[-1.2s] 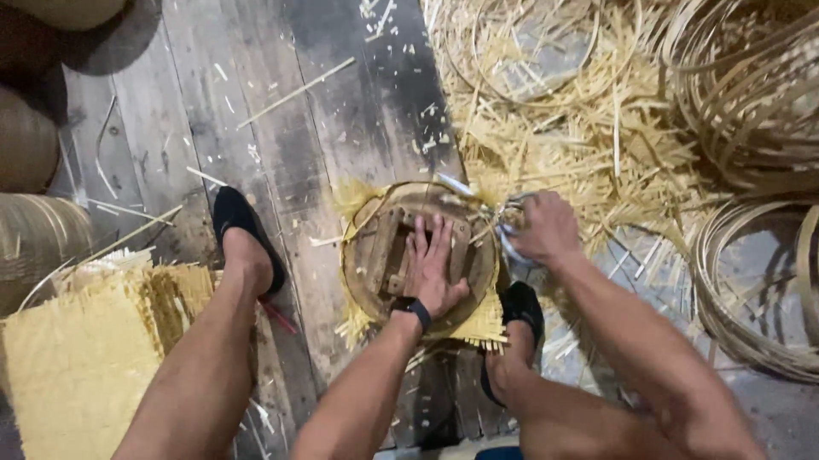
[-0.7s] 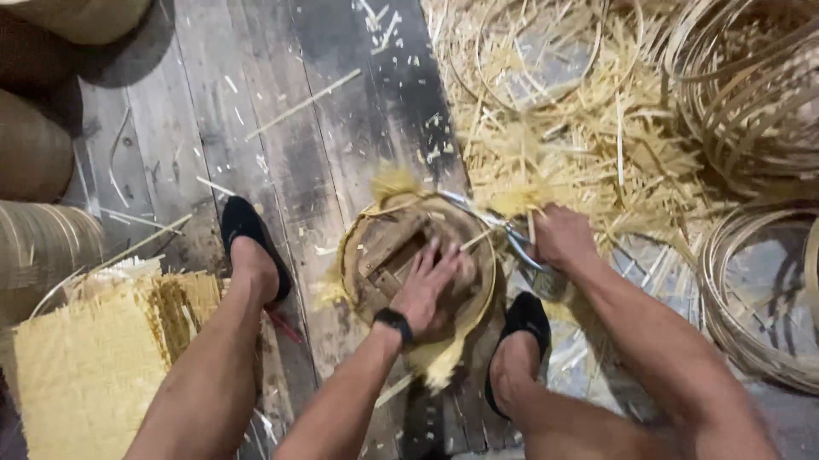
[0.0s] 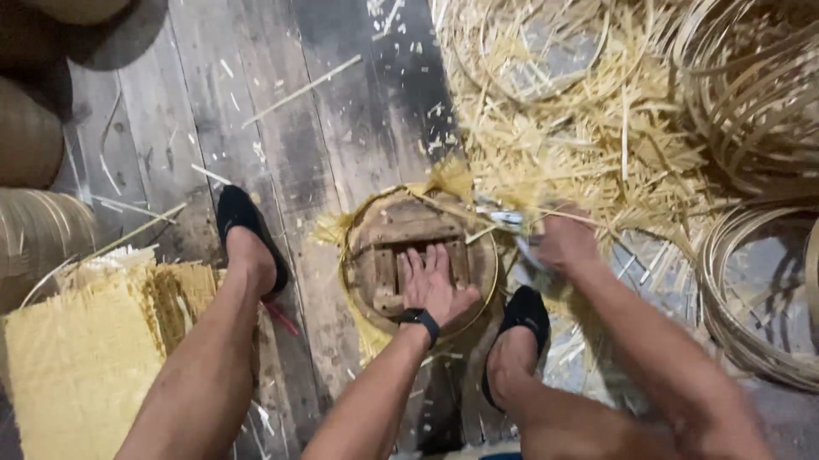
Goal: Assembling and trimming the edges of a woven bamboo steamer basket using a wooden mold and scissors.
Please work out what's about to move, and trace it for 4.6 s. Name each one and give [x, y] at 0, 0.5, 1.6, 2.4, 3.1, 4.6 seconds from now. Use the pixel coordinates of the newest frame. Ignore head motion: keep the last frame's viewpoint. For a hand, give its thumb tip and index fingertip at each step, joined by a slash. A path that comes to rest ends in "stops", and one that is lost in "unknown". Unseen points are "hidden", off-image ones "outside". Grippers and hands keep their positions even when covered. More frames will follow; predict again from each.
metal scissors: [514, 226] [498, 216] [509, 228] [499, 222] [532, 229] [479, 213]
left hand: [474, 290]/[437, 243] [466, 315]/[448, 258] [471, 283]/[424, 227] [448, 313]/[450, 245] [468, 290]/[424, 244] [420, 301]/[435, 268]
right hand: [528, 238]/[544, 219] [521, 234]/[530, 211] [528, 229]/[534, 222] [517, 233]/[536, 210] [538, 245]/[548, 226] [519, 227]/[527, 213]

